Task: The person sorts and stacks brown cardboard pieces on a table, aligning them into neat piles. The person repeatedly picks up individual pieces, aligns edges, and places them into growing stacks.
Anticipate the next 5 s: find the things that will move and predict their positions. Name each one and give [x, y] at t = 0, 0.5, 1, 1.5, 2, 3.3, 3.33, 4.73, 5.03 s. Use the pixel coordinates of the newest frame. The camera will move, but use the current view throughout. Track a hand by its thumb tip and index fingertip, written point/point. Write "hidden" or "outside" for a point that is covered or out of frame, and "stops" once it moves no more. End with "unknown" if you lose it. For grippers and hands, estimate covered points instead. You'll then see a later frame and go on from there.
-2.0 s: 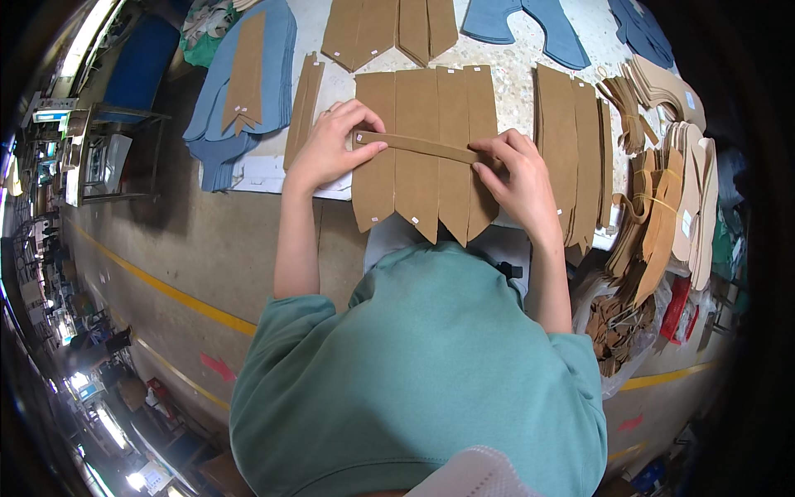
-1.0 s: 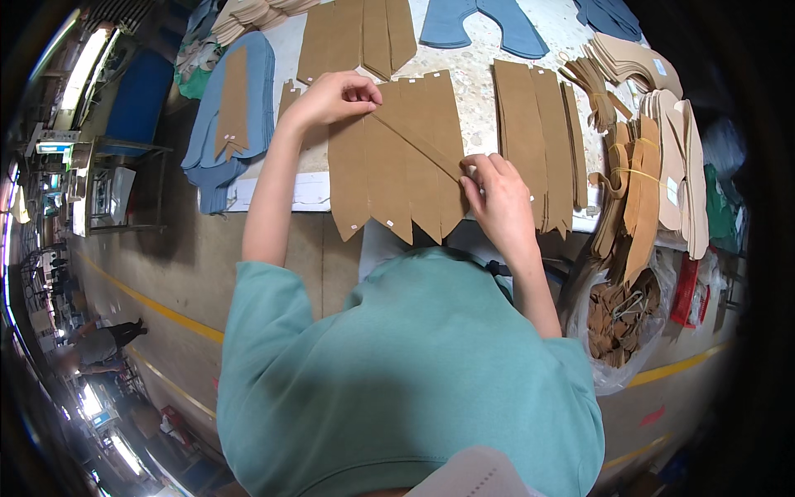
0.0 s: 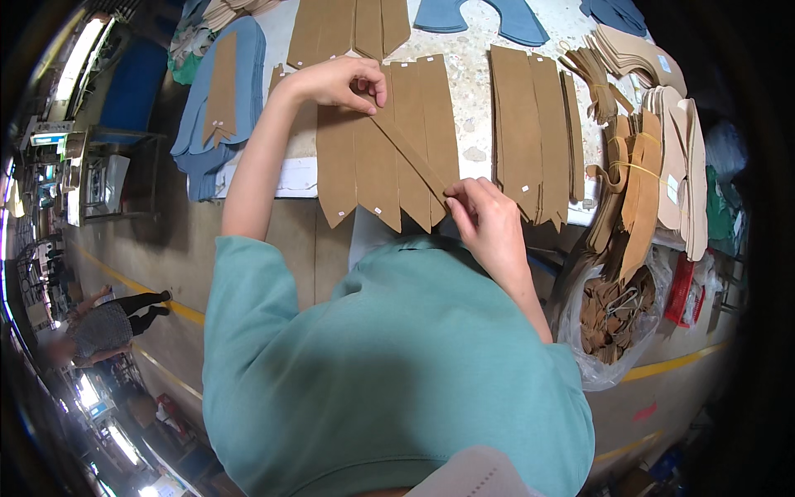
narrow brown strip bundle: [409, 153] [472, 115] [574, 128] [575, 121] [575, 132] stops
slim brown pointed piece: [412, 140] [412, 140] [412, 140] [412, 140] [412, 140] [412, 140] [412, 140] [488, 121] hidden
slim brown pointed piece: [440, 137] [440, 137] [440, 137] [440, 137] [440, 137] [451, 129] [451, 127] [486, 119] [552, 137]
left hand: [375, 112]/[379, 101] [438, 58]/[437, 52] [566, 78]/[570, 63] [568, 88]/[575, 77] [552, 68]/[548, 51] [444, 60]/[444, 53] [442, 52]/[444, 47] [462, 34]/[466, 20] [542, 60]/[548, 46]
right hand: [453, 202]/[456, 197] [499, 198]/[493, 187] [582, 184]/[579, 174] [585, 189]/[582, 177] [527, 169]/[525, 148] [456, 182]/[462, 147] [455, 182]/[456, 153] [496, 205]/[490, 195] [561, 206]/[559, 194]

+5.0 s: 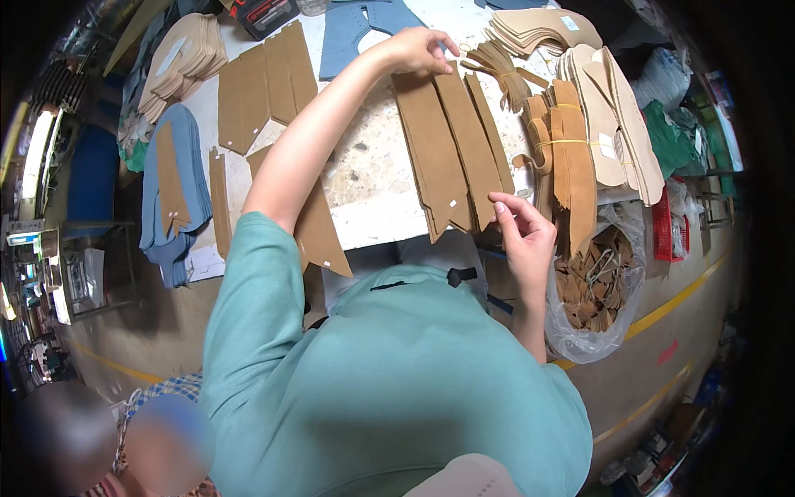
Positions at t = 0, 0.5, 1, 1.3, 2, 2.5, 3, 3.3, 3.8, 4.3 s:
wide brown pointed piece: [258, 164] [258, 164] [258, 164] [258, 164] [280, 215] [321, 181] hidden hidden hidden hidden
wide brown pointed piece: [316, 220] [316, 220] [311, 205] [302, 194] [282, 208] [326, 173] [432, 140] stops
left hand: [447, 69]/[451, 53] [433, 57]/[428, 42] [297, 147]/[291, 134] [289, 129]/[286, 114] [268, 152]/[272, 135] [309, 103]/[310, 91] [417, 75]/[420, 63] [412, 75]/[411, 58] [364, 193]/[365, 178] [336, 181]/[334, 167]
right hand: [496, 205]/[492, 195] [480, 219]/[478, 207] [357, 278]/[345, 269] [351, 275]/[335, 262] [327, 290]/[306, 261] [372, 268]/[349, 244] [464, 226]/[454, 202] [460, 232]/[451, 212] [423, 460]/[390, 456] [374, 414]/[362, 409]

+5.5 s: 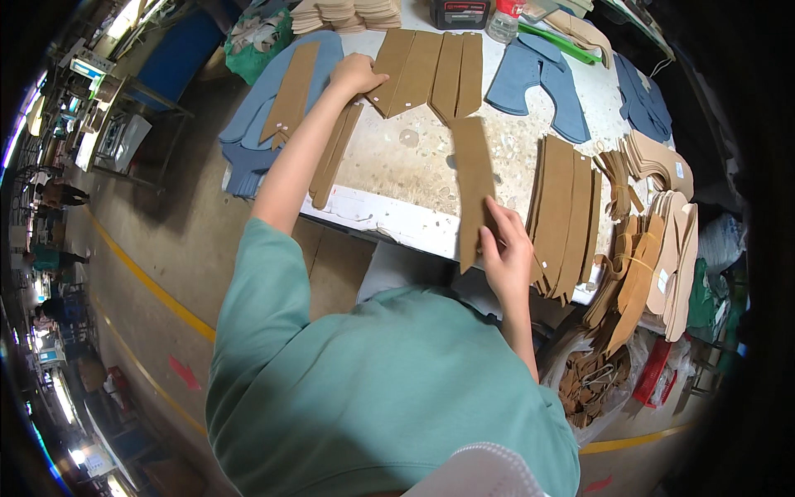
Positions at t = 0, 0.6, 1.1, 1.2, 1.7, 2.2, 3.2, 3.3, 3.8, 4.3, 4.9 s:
wide brown pointed piece: [476, 186] [477, 196] [475, 197] [470, 198] [464, 199] [465, 191] [454, 199] stops
wide brown pointed piece: [389, 71] [394, 48] [432, 187] [430, 188] [430, 197] [426, 196] [419, 195] stops
slim brown pointed piece: [471, 75] [471, 75] [471, 75] [471, 75] [471, 75] [471, 75] [471, 75] [483, 68] [493, 80] [504, 180] [497, 208]
left hand: [384, 78]/[372, 65] [379, 4]/outside [416, 214]/[424, 183] [410, 222]/[421, 190] [434, 225]/[444, 165] unknown
right hand: [487, 229]/[489, 199] [475, 249]/[485, 214] [476, 249]/[486, 212] [475, 253]/[484, 215] [461, 250]/[473, 218] [429, 251]/[458, 207] [455, 226]/[466, 195] [460, 237]/[468, 205] [501, 212]/[509, 184] [495, 226]/[501, 201] [493, 256]/[504, 227]

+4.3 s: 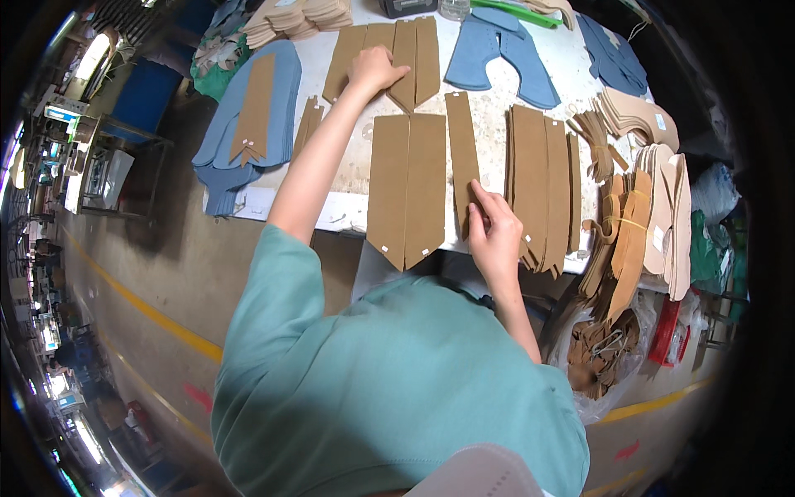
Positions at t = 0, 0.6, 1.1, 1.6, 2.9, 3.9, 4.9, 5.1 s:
slim brown pointed piece: [463, 159] [453, 176] stops
slim brown pointed piece: [404, 65] [404, 66] [484, 175] [488, 174] [480, 180] stops
narrow brown strip: hidden hidden hidden [307, 157] [307, 157] [351, 162] [422, 193] [426, 196]
left hand: [407, 73]/[388, 60] [399, 27]/[405, 21] [471, 178]/[479, 155] [454, 221]/[440, 164] [363, 216]/[367, 203] [343, 184]/[332, 176] [292, 177]/[282, 173] [292, 173]/[285, 170]
right hand: [473, 207]/[475, 181] [475, 238]/[481, 206] [509, 206]/[506, 180] [501, 215]/[500, 191] [416, 212]/[416, 179] [425, 223]/[418, 196] [463, 207]/[465, 192] [437, 225]/[435, 210]

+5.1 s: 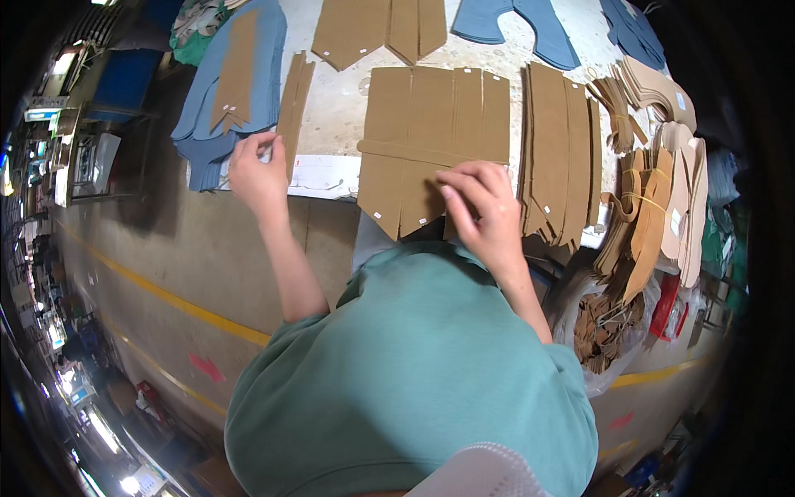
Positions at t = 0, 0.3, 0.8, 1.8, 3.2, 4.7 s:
narrow brown strip: [429, 154] [429, 154] [429, 154] [435, 169] [572, 145] [590, 151]
narrow brown strip: [289, 114] [401, 200] [435, 171] [440, 172] [599, 158] hidden
left hand: [280, 137]/[273, 134] [375, 191]/[378, 183] [376, 158]/[372, 151] [362, 160]/[368, 152] [588, 104]/[582, 95] [598, 118]/[595, 107]
right hand: [447, 191]/[444, 174] [415, 215]/[403, 173] [501, 177]/[502, 166] [510, 174]/[515, 169] [565, 167]/[570, 131] [583, 188]/[594, 170]

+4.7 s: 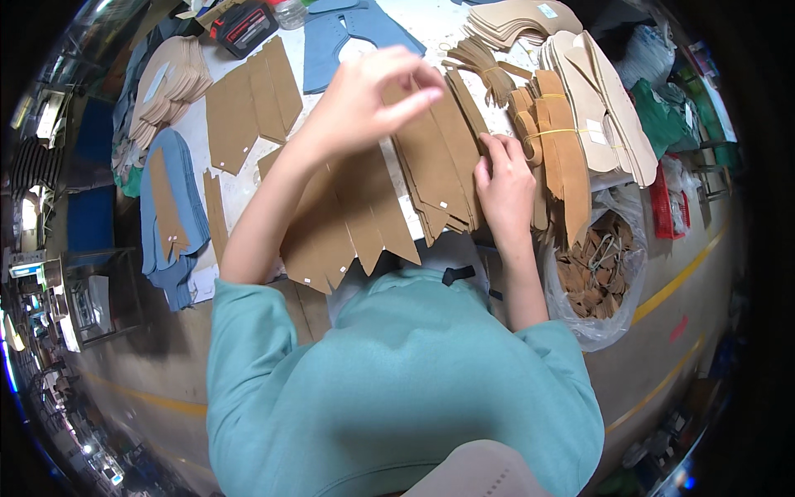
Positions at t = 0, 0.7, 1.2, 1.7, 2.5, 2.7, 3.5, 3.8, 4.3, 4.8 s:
slim brown pointed piece: [355, 205] [355, 205] [355, 205] [355, 205] [350, 194] [372, 169] hidden hidden hidden hidden
slim brown pointed piece: [385, 199] [385, 199] [387, 179] [372, 166] [356, 188] [376, 165] [460, 143] stops
left hand: [433, 96]/[429, 87] outside [367, 125]/[355, 110] [338, 94]/[332, 89] [329, 133]/[325, 121] [349, 99]/[342, 95] [426, 76]/[418, 69] [427, 63]/[417, 49] [273, 164]/[273, 157] [287, 242]/[269, 223]
right hand: [484, 160]/[485, 137] [423, 191]/[425, 167] [413, 246]/[416, 234] [411, 232]/[412, 228] [381, 257]/[368, 223] [404, 247]/[389, 240] [494, 208]/[487, 203] [502, 191]/[499, 180] [476, 122]/[476, 100] [377, 252]/[366, 216]

